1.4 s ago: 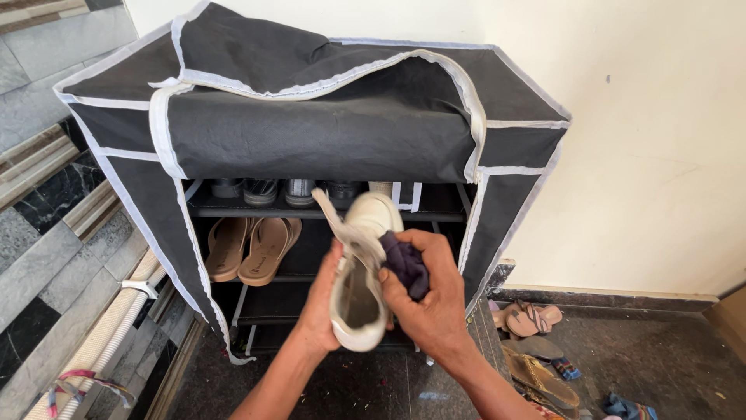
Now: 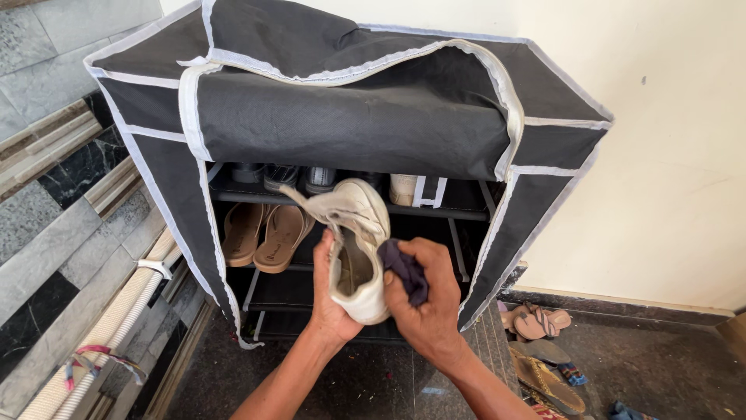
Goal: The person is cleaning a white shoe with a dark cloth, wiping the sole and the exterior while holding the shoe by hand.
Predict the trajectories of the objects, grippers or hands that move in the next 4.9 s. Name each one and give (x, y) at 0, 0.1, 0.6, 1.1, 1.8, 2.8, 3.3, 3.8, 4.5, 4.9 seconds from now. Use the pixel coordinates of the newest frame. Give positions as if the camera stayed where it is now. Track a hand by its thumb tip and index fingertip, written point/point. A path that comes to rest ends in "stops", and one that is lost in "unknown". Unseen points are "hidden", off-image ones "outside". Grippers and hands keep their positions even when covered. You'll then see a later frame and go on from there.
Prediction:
white shoe: (358, 251) (369, 256) (404, 265) (420, 268) (460, 55) (440, 83) (437, 84) (439, 66) (435, 86) (443, 77)
dark cloth: (403, 268) (420, 256) (472, 240) (455, 256) (552, 17) (463, 57) (470, 58) (426, 127) (455, 72) (515, 35)
left hand: (324, 234)/(370, 238) (339, 242)/(383, 248) (410, 300)/(391, 224) (437, 298)/(400, 219) (488, 73)/outside (438, 26)/(442, 13) (434, 33)/(435, 18) (427, 24)/(439, 17) (431, 28)/(439, 25) (444, 46)/(436, 30)
right hand: (391, 274)/(403, 244) (407, 259)/(420, 231) (456, 247)/(465, 219) (441, 270)/(445, 239) (537, 11)/outside (460, 74)/(450, 33) (466, 74)/(453, 39) (434, 140)/(414, 119) (462, 93)/(443, 64) (500, 42)/(512, 6)

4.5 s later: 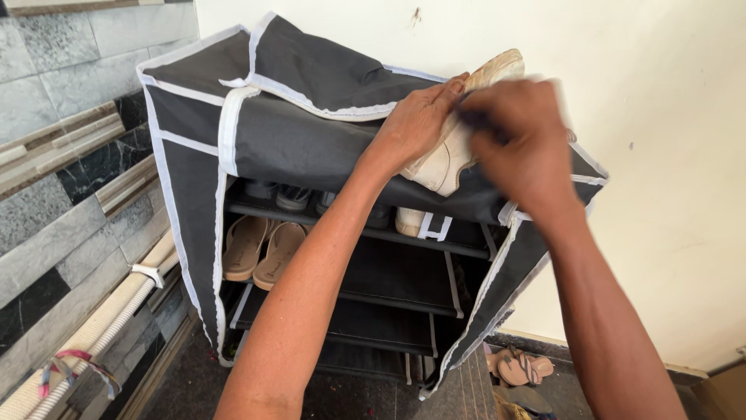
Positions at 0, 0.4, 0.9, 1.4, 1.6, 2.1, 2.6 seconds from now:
white shoe: (457, 128) (466, 121) (454, 99) (440, 106) (429, 105) stops
dark cloth: (481, 119) (532, 94) (502, 141) (486, 116) (477, 113) (472, 143) (435, 148)
left hand: (462, 79)/(466, 77) (472, 96)/(462, 80) (440, 74)/(441, 71) (454, 89)/(406, 62) (425, 76)/(414, 59) (428, 90)/(424, 88) (423, 87)/(425, 94)
right hand: (485, 138)/(473, 111) (520, 99)/(532, 70) (510, 90)/(497, 76) (465, 113)/(470, 89) (459, 118)/(469, 91) (464, 158)/(465, 127) (436, 162)/(425, 146)

